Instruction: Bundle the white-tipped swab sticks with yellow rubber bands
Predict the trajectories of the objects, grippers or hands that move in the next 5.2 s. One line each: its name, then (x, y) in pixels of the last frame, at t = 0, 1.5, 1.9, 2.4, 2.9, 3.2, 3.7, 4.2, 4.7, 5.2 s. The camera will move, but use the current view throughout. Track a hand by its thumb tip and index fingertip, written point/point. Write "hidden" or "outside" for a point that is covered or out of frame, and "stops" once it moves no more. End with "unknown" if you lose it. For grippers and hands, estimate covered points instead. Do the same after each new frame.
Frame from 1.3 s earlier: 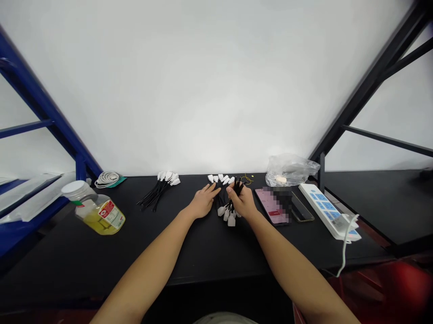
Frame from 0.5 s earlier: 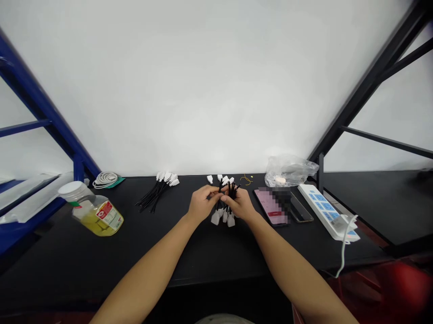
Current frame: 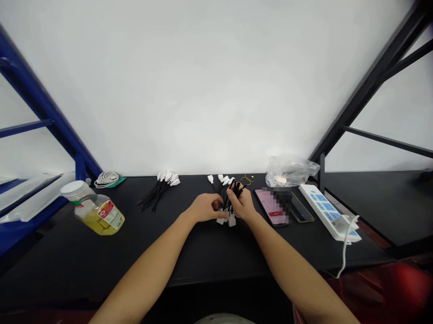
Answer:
single white-tipped swab stick: (212, 183) (212, 183) (212, 183) (212, 183) (212, 183) (212, 183) (212, 183) (189, 195) (208, 187) hidden
left hand: (228, 214)/(222, 205) (212, 186)/(212, 186) (218, 190)/(220, 186) (214, 198)/(215, 195) (209, 197)/(216, 195) (211, 188)/(220, 191) (211, 197)/(218, 195) (211, 199)/(211, 200) (207, 179)/(205, 177) (230, 211)/(226, 186)
right hand: (229, 190)/(229, 193) (224, 193)/(224, 192) (223, 193)/(225, 197) (225, 190)/(226, 194) (223, 192)/(223, 193) (223, 195)/(220, 191) (222, 196)/(222, 198) (221, 193)/(223, 198) (221, 194)/(223, 198) (221, 195)/(220, 195)

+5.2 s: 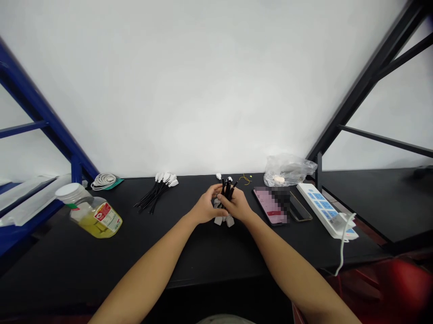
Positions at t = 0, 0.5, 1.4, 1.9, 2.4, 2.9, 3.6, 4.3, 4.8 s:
bundle of white-tipped black swab sticks: (225, 201) (218, 199) (202, 193) (200, 193) (206, 193) (206, 193) (207, 192) (201, 194) (200, 194)
left hand: (228, 211)/(224, 186) (227, 205)/(227, 201) (210, 185)/(209, 184) (207, 182)/(204, 188) (216, 191)/(212, 184) (212, 187)/(209, 183) (214, 188)/(213, 184) (208, 180)/(205, 189) (211, 185)/(205, 191)
right hand: (220, 195)/(218, 195) (228, 193)/(222, 185) (217, 192)/(209, 184) (231, 172)/(230, 172) (221, 176)/(221, 178) (218, 182)/(215, 182) (212, 192)/(209, 197) (205, 220)/(201, 195) unknown

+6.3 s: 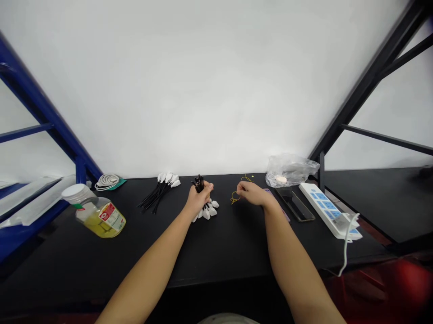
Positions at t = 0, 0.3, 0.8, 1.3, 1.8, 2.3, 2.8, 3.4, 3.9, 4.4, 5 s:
yellow rubber band: (236, 195) (225, 185) (216, 189) (216, 192) (221, 193) (215, 198) (209, 197) (206, 193) (206, 197) (210, 191) (216, 185)
left hand: (213, 183)/(210, 190) (216, 187)/(214, 185) (219, 192)/(216, 193) (223, 198)/(219, 198) (227, 205)/(222, 199) (221, 198)/(222, 197) (213, 186)/(205, 191) (205, 181)/(201, 184) (206, 178)/(208, 187) (208, 180)/(209, 190) (217, 187)/(214, 197)
right hand: (239, 193)/(239, 194) (228, 181)/(230, 180) (218, 186)/(219, 184) (217, 189)/(224, 190) (220, 179)/(216, 184) (204, 205)/(212, 195) (205, 204)/(206, 204) (206, 198)/(209, 204) (206, 205)/(212, 208) (216, 189)/(218, 196) (224, 179)/(219, 177)

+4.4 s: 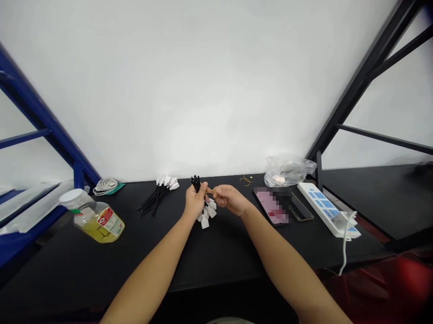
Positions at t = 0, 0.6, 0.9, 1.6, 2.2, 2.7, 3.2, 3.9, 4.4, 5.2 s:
bundle of white-tipped black swab sticks: (202, 200) (208, 201) (211, 202) (211, 203) (211, 201) (207, 198) (212, 203) (213, 204) (215, 201) (212, 200)
yellow rubber band: (208, 193) (215, 187) (216, 186) hidden hidden (214, 189) (218, 186) stops
left hand: (207, 182)/(208, 191) (216, 188)/(213, 198) (221, 194)/(217, 200) (221, 199)/(221, 196) (220, 194)/(216, 189) (212, 185)/(210, 192) (221, 194)/(218, 199) (222, 196)/(223, 197) (218, 195)/(216, 200) (217, 190)/(217, 192)
right hand: (215, 191)/(217, 197) (223, 181)/(218, 179) (218, 184)/(216, 178) (205, 203)/(210, 187) (209, 197)/(212, 181) (223, 185)/(220, 180) (221, 181)/(219, 177) (214, 194)/(221, 170) (211, 194)/(216, 176) (229, 181)/(229, 179)

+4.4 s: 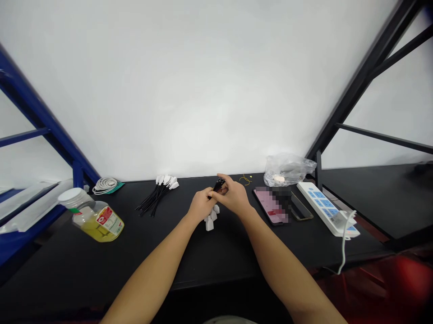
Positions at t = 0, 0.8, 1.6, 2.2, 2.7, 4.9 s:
bundle of white-tipped black swab sticks: (214, 200) (212, 199) (214, 201) (215, 203) (214, 202) (222, 170)
yellow rubber band: (219, 186) (219, 185) (221, 184) hidden hidden (225, 162)
left hand: (218, 194)/(216, 199) (217, 189)/(216, 191) (221, 192)/(222, 195) (221, 196)/(223, 198) (219, 195)/(223, 192) (170, 190)/(150, 183)
right hand: (211, 194)/(215, 175) (229, 180)/(229, 178) (224, 180)/(225, 168) (217, 189)/(219, 174) (215, 189)/(218, 174) (221, 172)/(228, 167)

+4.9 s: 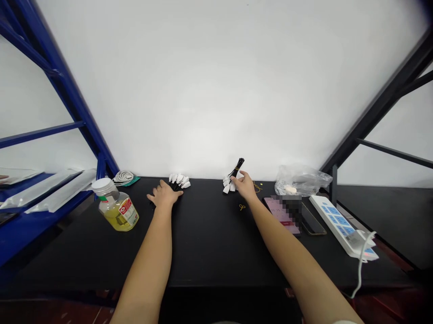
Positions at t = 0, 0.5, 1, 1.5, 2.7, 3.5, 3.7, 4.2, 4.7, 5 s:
loose bunch of white-tipped black swab sticks: (173, 186) (179, 186) (183, 188) (187, 190) (212, 194) stops
single white-tipped swab stick: hidden hidden hidden hidden (192, 176) (238, 192) (236, 201) stops
single white-tipped swab stick: hidden hidden hidden hidden hidden (220, 198) (231, 201) hidden hidden hidden
single white-tipped swab stick: hidden hidden hidden hidden hidden hidden hidden hidden (199, 181) (229, 200)
left hand: (182, 190)/(164, 181) (181, 191)/(176, 188) unknown
right hand: (233, 177)/(239, 173) (223, 188)/(233, 180) (228, 186)/(236, 179) (237, 201)/(235, 197) (239, 204)/(238, 199) (231, 201)/(230, 205) (228, 206)/(225, 205) (230, 201)/(232, 206) stops

